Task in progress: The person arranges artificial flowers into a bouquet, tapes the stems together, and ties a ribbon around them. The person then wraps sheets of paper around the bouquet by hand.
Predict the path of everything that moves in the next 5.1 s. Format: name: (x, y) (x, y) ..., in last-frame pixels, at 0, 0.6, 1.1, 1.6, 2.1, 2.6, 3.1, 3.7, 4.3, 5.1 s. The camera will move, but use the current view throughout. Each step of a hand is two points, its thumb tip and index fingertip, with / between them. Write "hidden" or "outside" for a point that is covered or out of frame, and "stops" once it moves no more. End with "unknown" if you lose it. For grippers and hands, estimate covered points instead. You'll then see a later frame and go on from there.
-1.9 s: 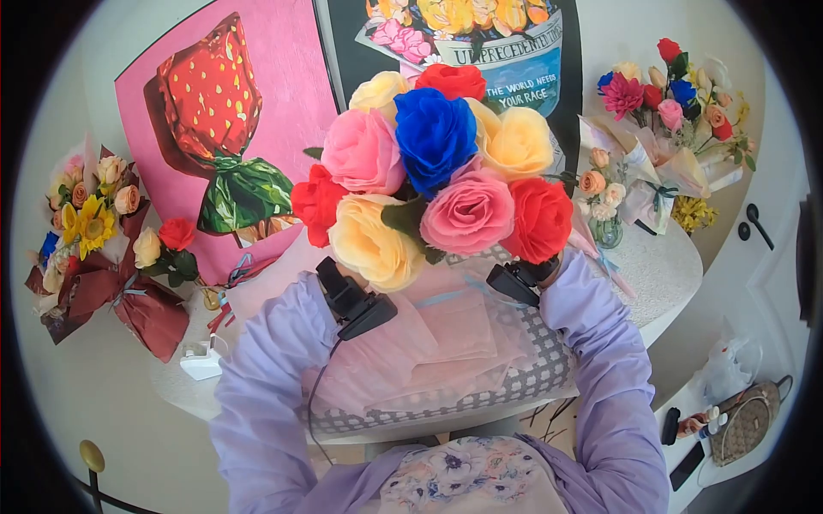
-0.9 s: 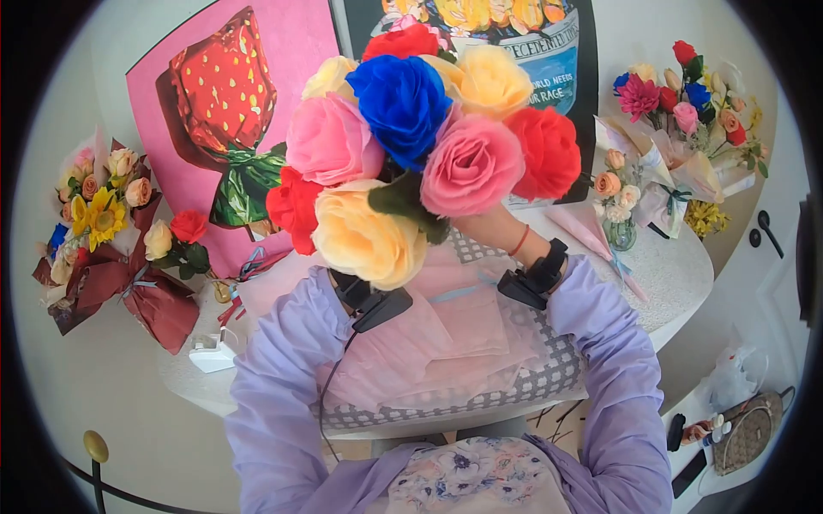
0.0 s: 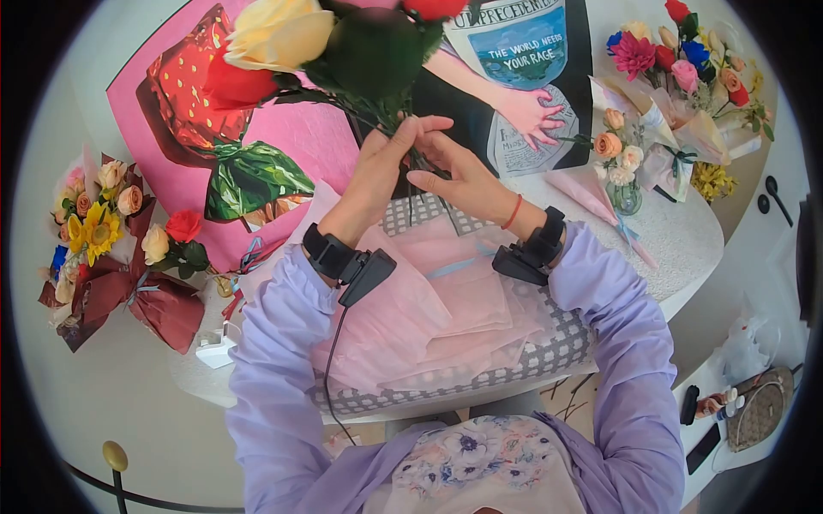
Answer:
bouquet of multicolored artificial roses: (360, 64) (371, 62) (399, 77) (423, 122) (385, 144) (390, 185) (389, 195) (392, 174) (403, 187) (412, 163)
left hand: (413, 116)/(425, 137) (428, 118)/(435, 141) (465, 158)/(457, 149) (468, 162)/(455, 171) (391, 148)/(387, 158) (363, 168)/(361, 176) (369, 173)/(368, 177) (410, 120)/(404, 128) (381, 163)/(378, 163) (400, 158)/(395, 157)
right hand: (411, 173)/(409, 138) (424, 182)/(423, 180) (427, 181)/(422, 162) (439, 188)/(437, 173) (423, 197)/(420, 156) (526, 172)/(482, 79) (521, 220)/(448, 115) (494, 160)/(475, 114) (551, 110)/(501, 41) unknown

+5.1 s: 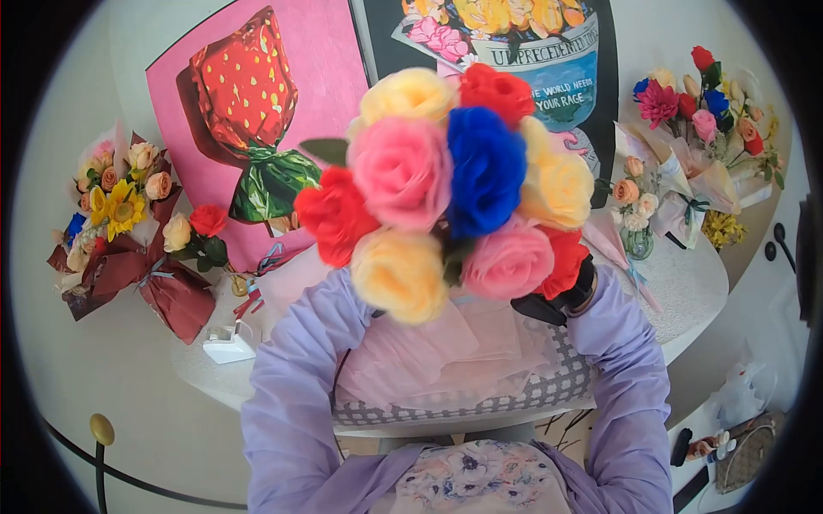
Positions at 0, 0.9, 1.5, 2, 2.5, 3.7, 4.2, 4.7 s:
bouquet of multicolored artificial roses: (447, 195) (443, 203) (428, 186) (468, 213) (475, 204) (464, 205) (469, 210) (468, 218)
left hand: (438, 189)/(432, 187) (451, 163)/(441, 160) (421, 161)/(412, 154) (468, 158)/(456, 150) (478, 170)/(466, 158) (459, 190)/(444, 174) (461, 202)/(444, 184) (447, 197)/(438, 190)

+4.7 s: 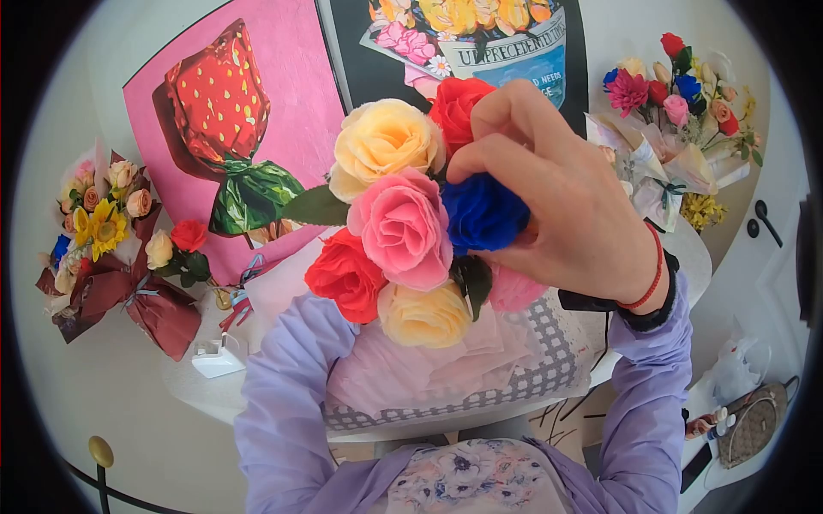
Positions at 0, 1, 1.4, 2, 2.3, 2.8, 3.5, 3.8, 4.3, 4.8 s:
bouquet of multicolored artificial roses: (437, 216) (407, 195) (399, 211) (409, 219) (407, 226) (403, 209) (403, 184) (401, 168) (313, 117) (264, 155)
left hand: (415, 198)/(407, 191) (386, 183)/(386, 185) (389, 188)/(388, 193) (396, 184)/(394, 190) (406, 194)/(403, 202) (425, 173)/(420, 184) (405, 203)/(400, 214) (422, 181)/(416, 195) (429, 160)/(439, 194) (413, 185)/(447, 222)
right hand: (483, 222)/(465, 168) (493, 186)/(486, 127) (462, 244)/(458, 143) (521, 259)/(483, 165) (500, 276)/(459, 183) (541, 236)/(480, 141) (427, 265)/(444, 191) (428, 256)/(438, 191) (421, 240)/(436, 202) (418, 272)/(423, 246)

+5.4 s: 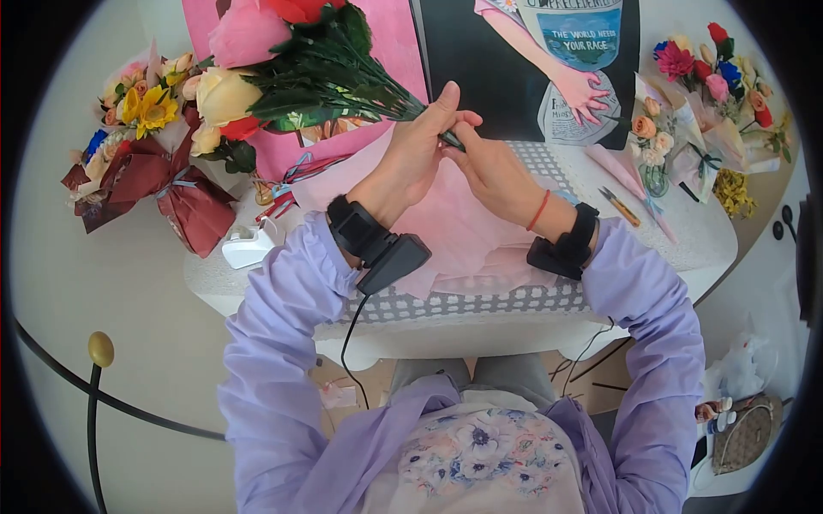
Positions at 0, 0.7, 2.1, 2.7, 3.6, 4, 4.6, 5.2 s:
bouquet of multicolored artificial roses: (315, 75) outside (613, 34) (639, 132) (628, 202) (630, 205) (657, 55) outside
left hand: (448, 82)/(454, 124) (467, 93)/(486, 93) (502, 115)/(500, 90) (498, 49)/(501, 21) (586, 217)/(625, 190) (582, 211)/(624, 199) (577, 187)/(592, 162) (541, 122)/(563, 120)
right hand: (449, 155)/(455, 139) (462, 118)/(458, 108) (630, 103)/(636, 96) (674, 122)/(675, 105) (709, 198)/(707, 183) (708, 199)/(707, 187) (690, 168)/(686, 185) (549, 132)/(557, 169)

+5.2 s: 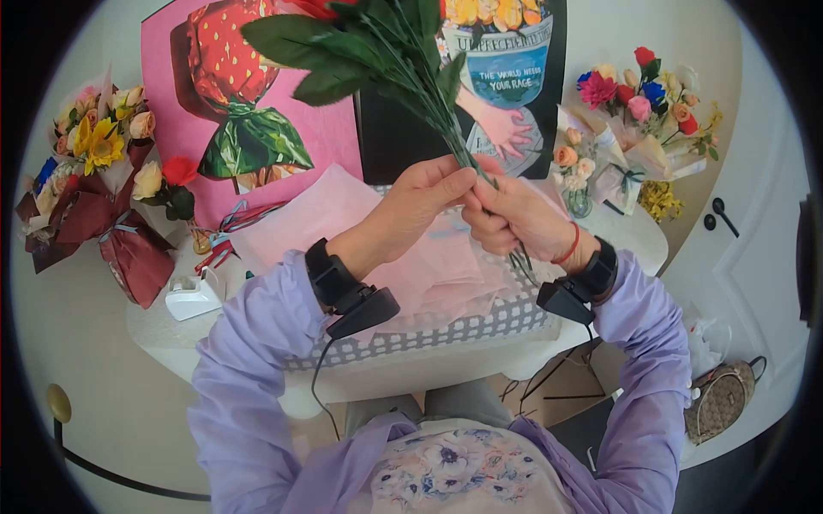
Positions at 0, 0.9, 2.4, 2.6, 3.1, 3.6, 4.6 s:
bouquet of multicolored artificial roses: (386, 54) (230, 93) (297, 74) (298, 77) (292, 81) (291, 47) (295, 164)
left hand: (470, 169)/(489, 164) (294, 156)/(321, 151) (327, 164)/(339, 172) (336, 168)/(346, 177) (341, 174)/(352, 186) (314, 158)/(324, 174) (258, 174)/(261, 178)
right hand: (477, 178)/(485, 210) (294, 184)/(302, 194) (307, 126)/(300, 146) (311, 128)/(302, 143) (315, 134)/(296, 145) (310, 131)/(290, 139) unknown

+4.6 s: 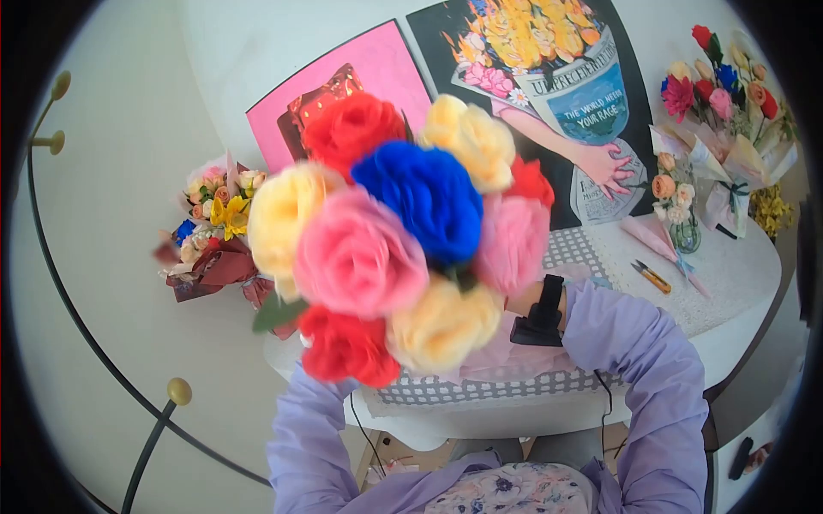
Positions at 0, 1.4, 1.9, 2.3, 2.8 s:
bouquet of multicolored artificial roses: (399, 238) (274, 225) (291, 267) (331, 250) (338, 251)
left hand: (368, 248)/(372, 250) (285, 223)/(291, 245) (294, 290)/(295, 307) (299, 302)/(301, 307) (304, 308)/(305, 312)

